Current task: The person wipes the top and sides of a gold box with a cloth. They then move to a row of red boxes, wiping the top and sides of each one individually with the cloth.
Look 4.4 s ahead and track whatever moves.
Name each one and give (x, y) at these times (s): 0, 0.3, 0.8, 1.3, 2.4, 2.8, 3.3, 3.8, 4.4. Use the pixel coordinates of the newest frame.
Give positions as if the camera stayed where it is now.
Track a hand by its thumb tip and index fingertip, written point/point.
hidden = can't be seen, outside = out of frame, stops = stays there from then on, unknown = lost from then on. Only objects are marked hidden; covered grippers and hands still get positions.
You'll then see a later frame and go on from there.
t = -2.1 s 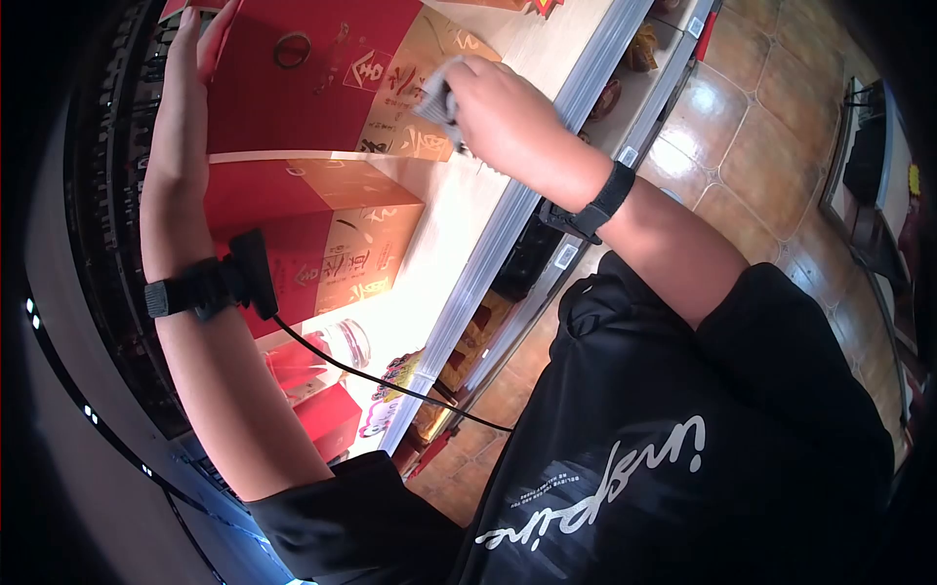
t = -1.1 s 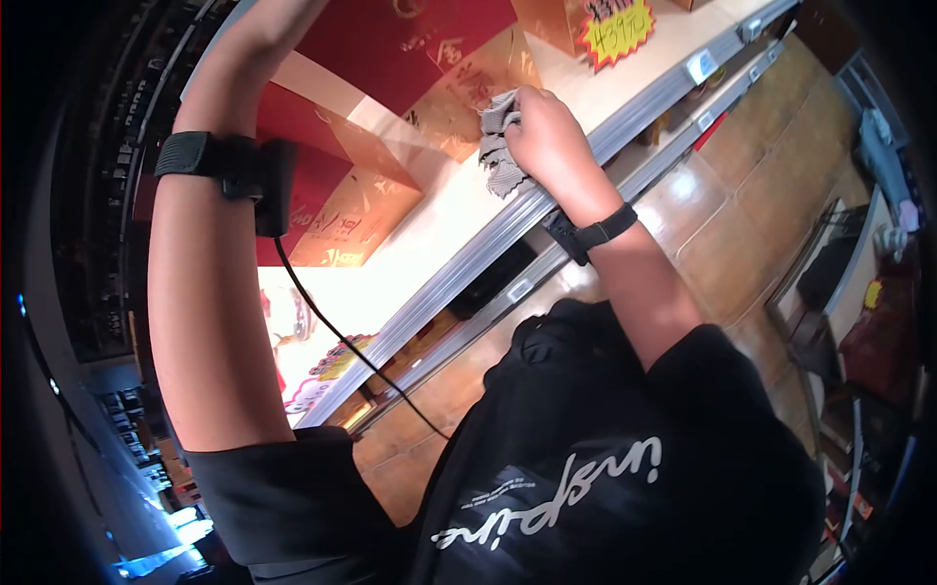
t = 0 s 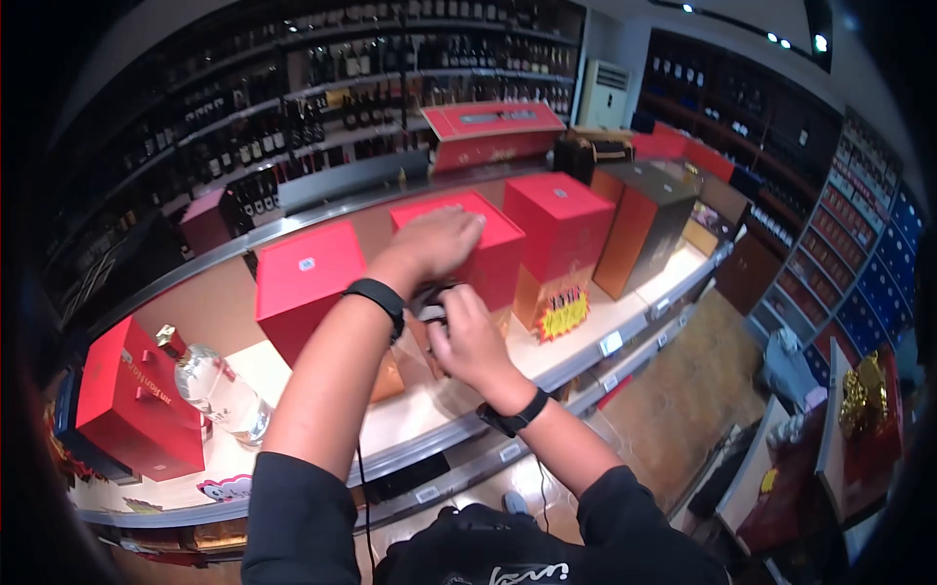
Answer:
grey cleaning cloth: (430, 307) (473, 256) (425, 267) (401, 235) (389, 237) (400, 242) (419, 327) (429, 357) (409, 322)
left hand: (479, 221)/(468, 221) (474, 241)/(453, 243) (406, 243)/(396, 224) (393, 251)/(372, 216) (391, 245)/(382, 224) (399, 242)/(400, 232) (418, 329)/(411, 314) (424, 352)/(421, 347) (399, 313)/(403, 308)
right hand: (436, 323)/(438, 302) (470, 274)/(474, 256) (416, 234)/(421, 179) (423, 221)/(439, 192) stops

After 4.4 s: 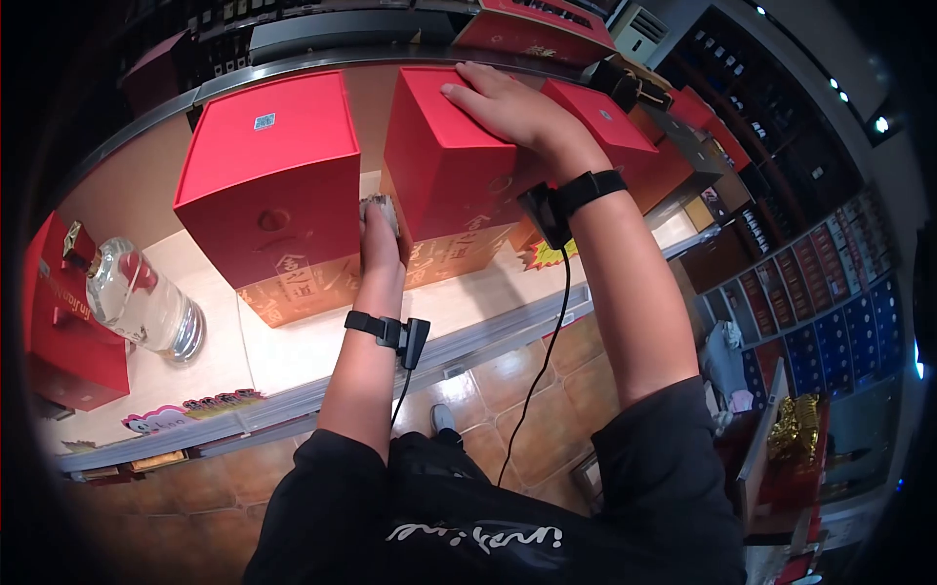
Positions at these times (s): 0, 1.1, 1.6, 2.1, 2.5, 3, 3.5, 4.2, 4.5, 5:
grey cleaning cloth: (379, 214) (408, 243) (327, 463) (210, 496) (271, 506) (261, 506) (274, 517) (300, 472) (353, 444) (386, 419)
yellow starburst price tag: (545, 252) (545, 252) (545, 252) (570, 248) (564, 243) (508, 271) (467, 275) (431, 302) stops
left hand: (370, 201)/(374, 195) (413, 250)/(404, 224) (292, 420)/(293, 415) (166, 458)/(182, 471) (222, 461)/(234, 477) (216, 466)/(227, 477) (232, 487)/(238, 491) (276, 489)/(268, 458) (347, 499)/(334, 433) outside
right hand: (444, 90)/(465, 64) (446, 90)/(465, 64) (528, 58)/(526, 40) (556, 263)/(607, 245) (548, 236)/(608, 218) (475, 269)/(562, 236) (440, 272)/(512, 239) (384, 410)/(383, 350) (366, 449)/(351, 388) (395, 432)/(383, 383)

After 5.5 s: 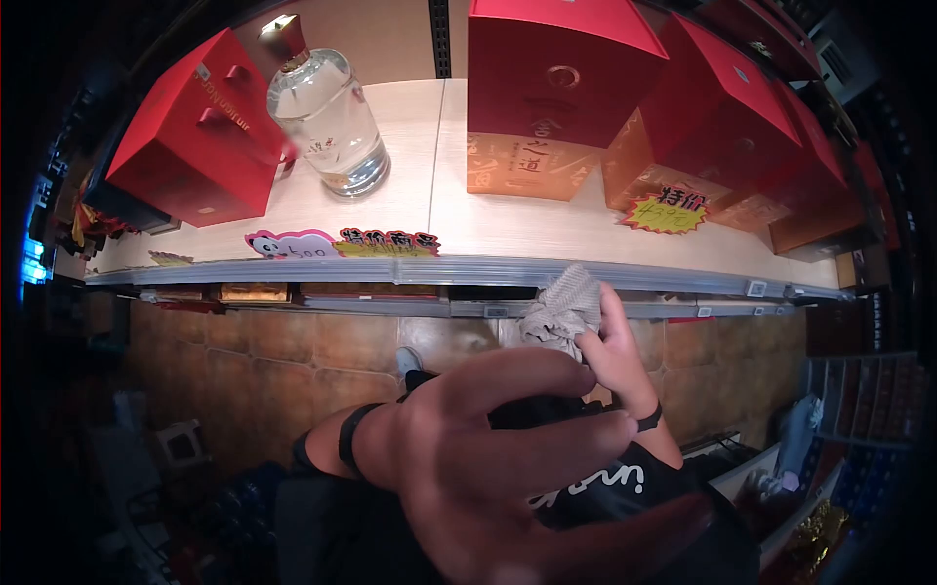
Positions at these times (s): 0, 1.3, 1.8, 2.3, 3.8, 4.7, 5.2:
grey cleaning cloth: (564, 312) (609, 292) outside outside outside outside (597, 10)
left hand: (558, 570)/(627, 525) (569, 305)/(557, 305) (518, 8)/outside (496, 8)/outside outside outside outside
right hand: (567, 327)/(573, 282) (639, 275)/(599, 237) (683, 27)/outside outside (499, 7)/(508, 8) outside (602, 19)/(596, 12)

